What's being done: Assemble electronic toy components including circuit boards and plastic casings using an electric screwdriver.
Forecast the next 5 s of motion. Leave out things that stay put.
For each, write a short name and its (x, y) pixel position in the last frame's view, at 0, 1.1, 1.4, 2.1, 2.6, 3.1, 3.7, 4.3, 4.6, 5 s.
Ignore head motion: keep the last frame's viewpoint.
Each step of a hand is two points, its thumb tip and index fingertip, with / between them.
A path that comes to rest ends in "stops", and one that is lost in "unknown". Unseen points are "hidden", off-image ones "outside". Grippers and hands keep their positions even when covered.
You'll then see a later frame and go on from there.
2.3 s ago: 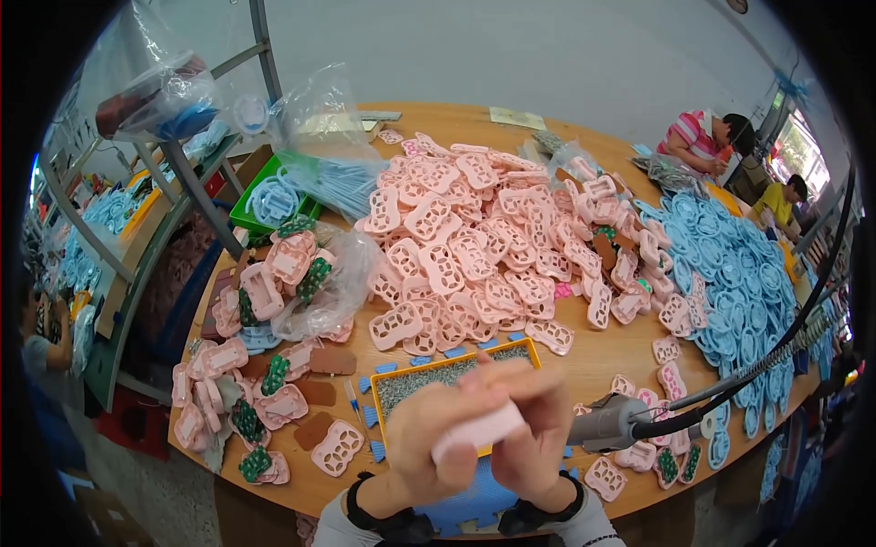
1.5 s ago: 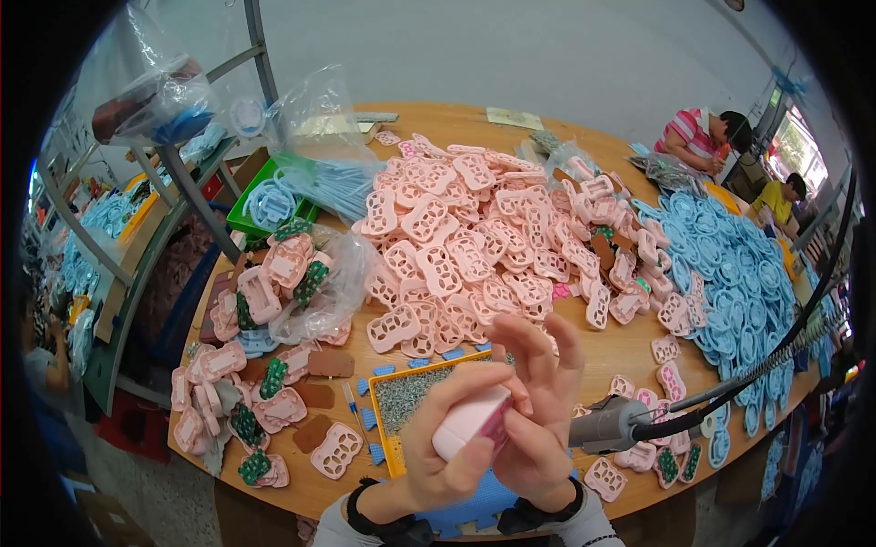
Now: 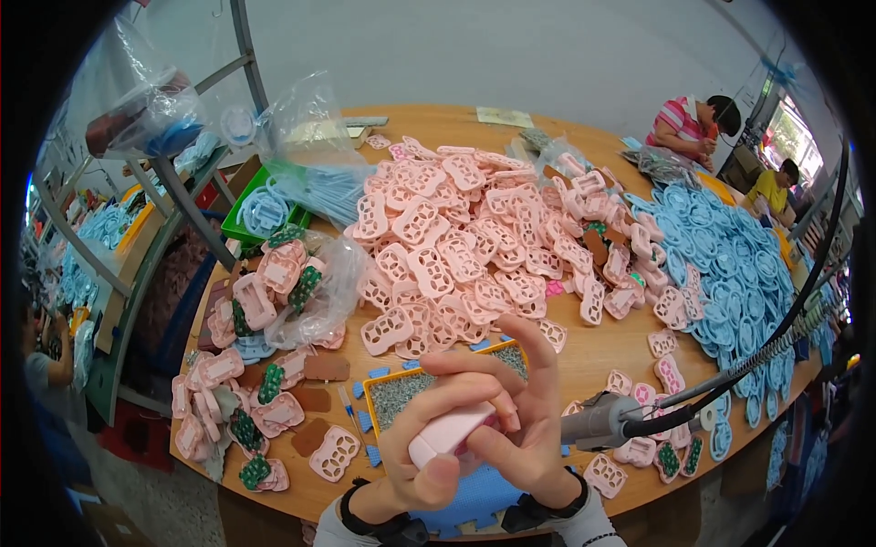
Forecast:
pink toy back casing with green circuit board: (449, 431) (374, 402) (464, 383) (469, 427) (482, 408) (494, 420) (483, 440) (470, 411) (486, 483) outside
pink toy front cover with magenta buttons: (463, 443) (380, 388) (470, 400) (473, 447) (492, 422) (504, 434) (491, 452) (492, 418) (496, 492) outside
left hand: (443, 468)/(484, 381) (278, 400)/(325, 338) (371, 439)/(410, 359) (454, 461)/(476, 378) (480, 448)/(500, 391) (501, 458)/(505, 403) (497, 467)/(506, 420) (501, 436)/(501, 381) (503, 504)/(517, 473) outside
right hand: (464, 443)/(509, 306) (426, 413)/(421, 340) (525, 395)/(551, 331) (508, 435)/(506, 393) (520, 414)/(502, 370) (557, 423)/(517, 393) (559, 443)/(509, 422) (501, 406)/(464, 378) (500, 483)/(474, 470) outside

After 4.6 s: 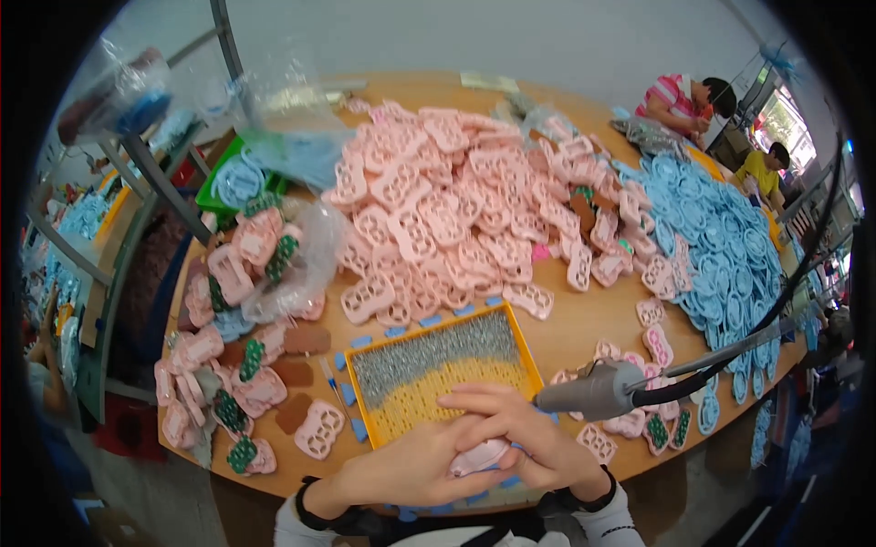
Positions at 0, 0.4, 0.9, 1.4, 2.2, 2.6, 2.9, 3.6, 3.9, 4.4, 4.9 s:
pink toy back casing with green circuit board: (478, 455) (484, 540) outside (471, 493) (476, 481) (483, 427) (499, 419) (474, 361) (461, 345) (411, 352) (429, 327)
pink toy front cover with magenta buttons: (489, 465) outside outside (481, 504) (488, 490) (478, 453) (483, 448) (456, 399) (444, 386) (430, 364) (450, 340)
left hand: (497, 477)/(509, 443) outside/(499, 542) outside (476, 500)/(500, 490) (480, 509)/(501, 455) (462, 435)/(510, 410) (482, 420)/(524, 399) (418, 356)/(501, 362) (407, 326)/(487, 345) (369, 355)/(409, 307) (426, 389)/(429, 310)
right hand: (494, 456)/(465, 442) (490, 546)/(482, 533) outside (491, 488)/(468, 462) (511, 476)/(477, 464) (487, 444)/(470, 401) (484, 441)/(470, 406) (466, 379)/(451, 321) (452, 368)/(439, 305) (416, 390)/(416, 304) (430, 361)/(431, 261)

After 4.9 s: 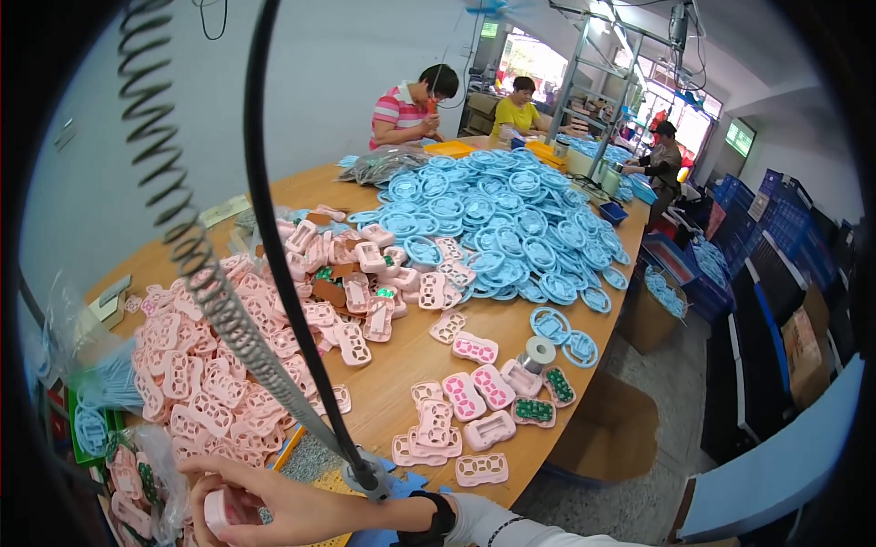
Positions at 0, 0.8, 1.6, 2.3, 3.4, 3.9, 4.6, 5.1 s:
pink toy back casing with green circuit board: (218, 510) hidden (219, 545) outside outside (248, 545) (261, 539) (256, 543)
pink toy front cover with magenta buttons: (237, 510) hidden (238, 543) outside outside outside outside outside
left hand: outside/(219, 494) outside/(225, 534) outside/(225, 519) outside/(290, 522) outside/(299, 538) outside/(237, 506) (293, 544)/(240, 513) (280, 544)/(236, 519)
right hand: (228, 534)/(182, 469) outside/(203, 536) outside/(202, 525) outside outside (262, 545)/(235, 504) outside/(242, 509) (263, 546)/(240, 516)

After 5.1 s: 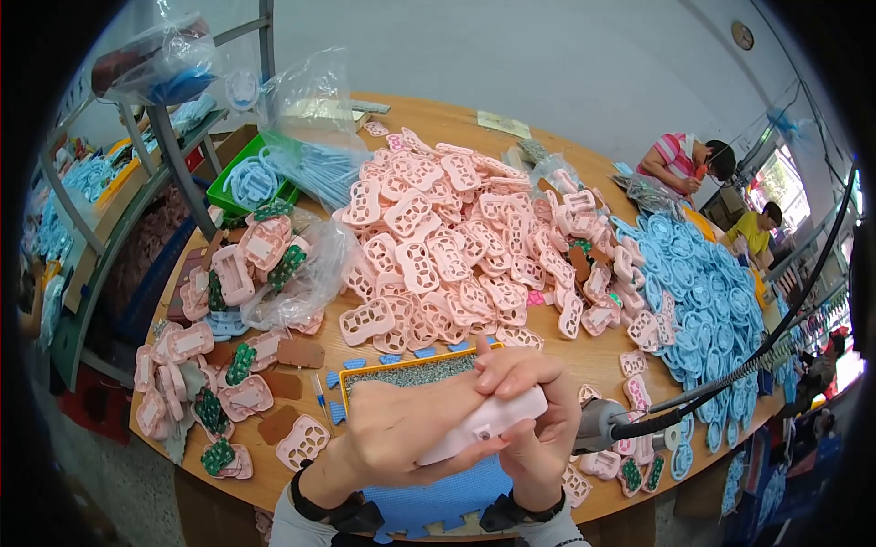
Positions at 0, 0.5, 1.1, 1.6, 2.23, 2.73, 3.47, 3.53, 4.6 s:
pink toy back casing with green circuit board: (485, 423) (457, 423) (469, 427) (464, 418) (461, 415) (445, 398) (445, 404) (446, 407) (455, 411)
pink toy front cover with magenta buttons: (491, 436) (463, 438) (475, 441) (471, 432) (467, 431) (451, 415) (454, 423) (455, 426) (461, 431)
left hand: (494, 435)/(486, 388) (473, 436)/(467, 385) (482, 446)/(476, 394) (479, 440)/(471, 393) (479, 434)/(472, 390) (471, 414)/(455, 383) (461, 419)/(452, 382) stops
right hand: (515, 433)/(504, 390) (499, 432)/(495, 364) (496, 444)/(500, 387) (494, 440)/(496, 368) (514, 421)/(501, 385) (495, 410)/(483, 361) (490, 431)/(483, 362) (491, 435)/(485, 364) (489, 443)/(538, 357)

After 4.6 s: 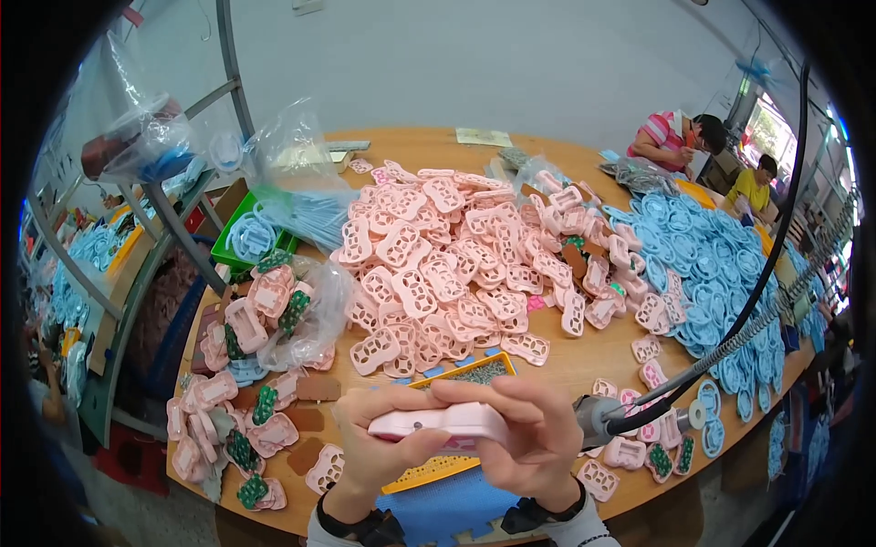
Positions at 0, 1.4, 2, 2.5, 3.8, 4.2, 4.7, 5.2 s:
pink toy back casing with green circuit board: (438, 420) (434, 413) (427, 411) (425, 414) (430, 397) (423, 391) (427, 386) (415, 387)
pink toy front cover with magenta buttons: (446, 438) (436, 435) (424, 426) (422, 429) (435, 417) (426, 410) (427, 401) (417, 399)
left hand: (443, 431)/(439, 398) (402, 448)/(401, 388) (412, 416)/(398, 356) (414, 419)/(411, 360) (470, 423)/(446, 362) (449, 414)/(429, 357) (430, 401)/(411, 342) (419, 390)/(408, 344)
right hand: (474, 446)/(501, 362) (467, 448)/(495, 396) (452, 426)/(451, 405) (449, 433)/(441, 401) (463, 421)/(455, 358) (439, 408)/(436, 354) (435, 406)/(429, 341) (439, 408)/(435, 384)

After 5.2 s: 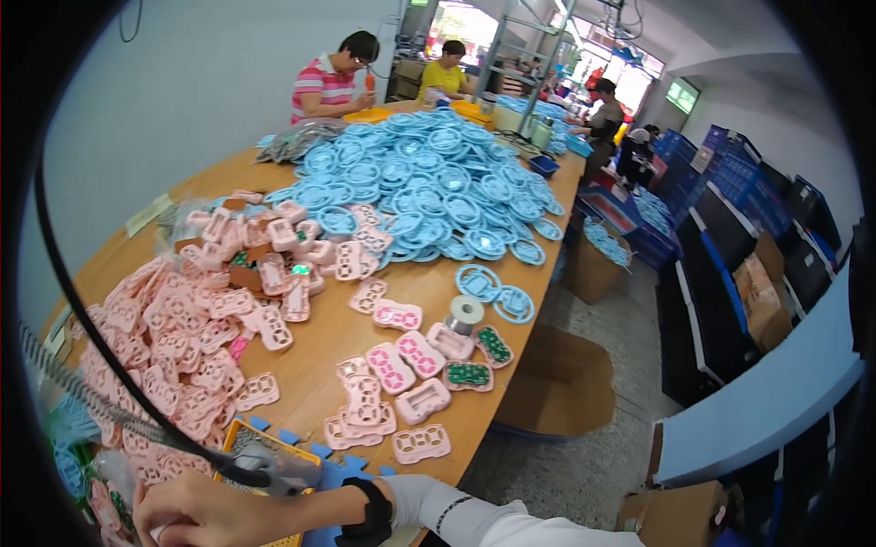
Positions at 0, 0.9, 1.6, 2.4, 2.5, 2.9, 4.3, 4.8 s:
pink toy back casing with green circuit board: (167, 531) (138, 502) outside (169, 538) (178, 533) outside stops
pink toy front cover with magenta buttons: (177, 537) (144, 494) (185, 543) (163, 454) (167, 454) (186, 442) (202, 439) (182, 458)
right hand: (176, 541)/(159, 527) outside/(122, 514) outside (173, 437)/(140, 406) (178, 429)/(142, 406) (220, 396)/(144, 404) (227, 406)/(157, 413) (204, 441)/(142, 430)

